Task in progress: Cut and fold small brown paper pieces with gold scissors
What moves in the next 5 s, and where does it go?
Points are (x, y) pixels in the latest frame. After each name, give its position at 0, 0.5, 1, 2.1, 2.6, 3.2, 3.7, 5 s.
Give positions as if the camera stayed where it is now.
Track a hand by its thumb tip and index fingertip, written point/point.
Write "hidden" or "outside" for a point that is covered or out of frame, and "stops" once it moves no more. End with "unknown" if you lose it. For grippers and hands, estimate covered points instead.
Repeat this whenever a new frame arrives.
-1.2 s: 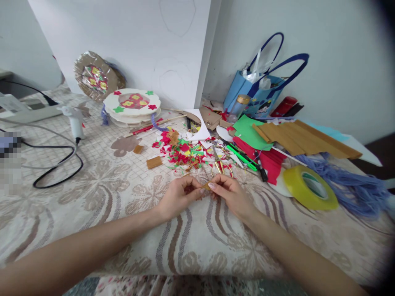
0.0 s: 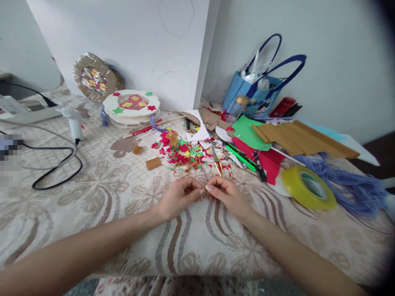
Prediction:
left hand: (206, 190)/(202, 194) (205, 188)/(201, 192) (203, 186)/(199, 190) (202, 183)/(198, 188) (206, 193)/(203, 193) (205, 192)/(206, 197) (204, 191)/(204, 196) (206, 194)/(203, 200)
right hand: (208, 185)/(209, 191) (206, 188)/(209, 191) (213, 179)/(209, 187) (213, 178)/(214, 186) (207, 187)/(211, 191) (207, 187)/(211, 193) (213, 181)/(211, 188) (208, 188)/(211, 194)

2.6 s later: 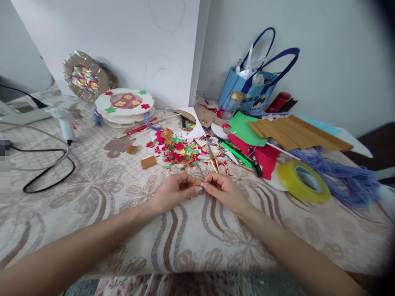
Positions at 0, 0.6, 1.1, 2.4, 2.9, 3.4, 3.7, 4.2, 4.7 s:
small brown paper piece: (197, 183) (198, 185) (200, 184) (201, 187) (203, 182) (197, 193) (196, 190) (196, 187) (193, 180)
gold scissors: (213, 160) (213, 160) (213, 160) (213, 160) (213, 160) (213, 160) (213, 160) (217, 163) (209, 171)
left hand: (201, 190)/(198, 191) (199, 190)/(201, 194) (199, 188)/(200, 194) (201, 192)/(198, 197) (199, 185)/(197, 192) (201, 188)/(197, 192) (199, 183)/(195, 189) (200, 182)/(194, 186) (194, 173)/(190, 179)
right hand: (201, 184)/(206, 189) (202, 185)/(206, 190) (208, 178)/(206, 186) (202, 185)/(206, 191) (204, 185)/(210, 190) (200, 191)/(205, 195) (211, 180)/(212, 183) (222, 171)/(222, 163) (214, 182)/(211, 182)

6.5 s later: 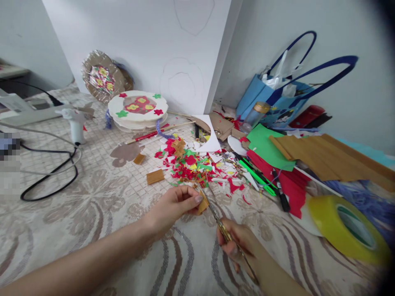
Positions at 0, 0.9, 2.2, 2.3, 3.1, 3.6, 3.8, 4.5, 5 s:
small brown paper piece: (203, 204) (202, 204) (203, 208) (203, 208) (203, 207) (203, 206) (203, 206) (204, 208) (204, 215)
gold scissors: (224, 232) (223, 231) (223, 233) (223, 233) (222, 232) (222, 232) (222, 231) (222, 231) (234, 219)
left hand: (205, 198)/(200, 203) (204, 197)/(199, 202) (207, 200)/(201, 206) (207, 200)/(202, 206) (206, 199)/(201, 205) (206, 198)/(201, 205) (206, 199)/(201, 205) (206, 200)/(202, 207) (208, 205)/(203, 211)
right hand: (229, 243)/(226, 249) (224, 242)/(224, 251) (223, 241)/(224, 254) (222, 240)/(224, 254) (222, 239)/(224, 251) (217, 238)/(224, 249) (217, 237)/(223, 249) (219, 240)/(224, 252) (227, 225)/(223, 234)

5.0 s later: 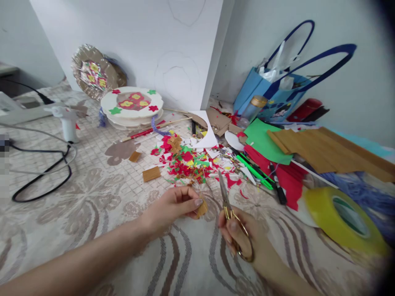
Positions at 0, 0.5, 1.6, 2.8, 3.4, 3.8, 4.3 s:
small brown paper piece: (200, 210) (208, 224) (210, 218) (211, 215) (216, 220) (213, 230) (212, 212)
gold scissors: (230, 214) (226, 213) (226, 215) (248, 193) stops
left hand: (204, 201)/(199, 206) (213, 217)/(207, 220) (210, 212)/(205, 215) (212, 221)/(209, 216) (213, 220)/(210, 223) (216, 226)/(211, 229) (215, 223)/(209, 218)
right hand: (223, 219)/(220, 229) (213, 223)/(216, 225) (212, 227)/(216, 229) (222, 224)/(219, 213) (228, 219)/(217, 223) (224, 222)/(210, 222) (214, 221)/(220, 222)

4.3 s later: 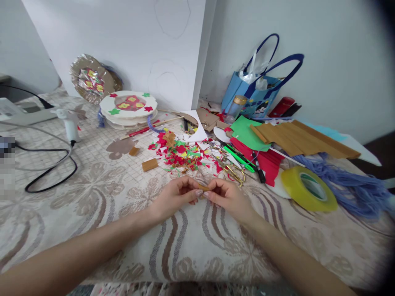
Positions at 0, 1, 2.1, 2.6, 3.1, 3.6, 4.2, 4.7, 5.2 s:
small brown paper piece: (202, 187) (203, 196) (203, 193) (202, 196) (202, 194) (201, 197) (202, 198) (204, 198) (201, 197)
left hand: (204, 193)/(200, 192) (204, 193)/(202, 197) (203, 193)/(201, 194) (202, 196)/(202, 193) (202, 194)/(202, 196) (203, 195)/(201, 201) stops

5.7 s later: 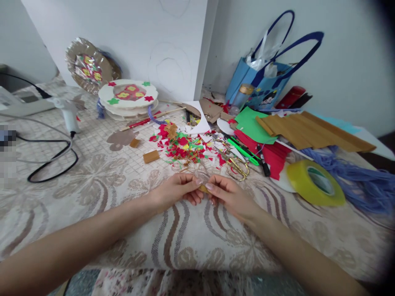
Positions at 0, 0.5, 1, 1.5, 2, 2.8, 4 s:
left hand: (204, 182)/(202, 191) (204, 185)/(203, 187) (204, 186)/(205, 190) (204, 185)/(205, 189) (205, 185)/(204, 189) (204, 186)/(204, 189) (208, 193)/(206, 197)
right hand: (207, 185)/(209, 191) (213, 190)/(209, 183) (211, 189)/(206, 187) (212, 188)/(207, 186) (215, 187)/(209, 189) (211, 190)/(205, 189) (206, 186)/(209, 186)

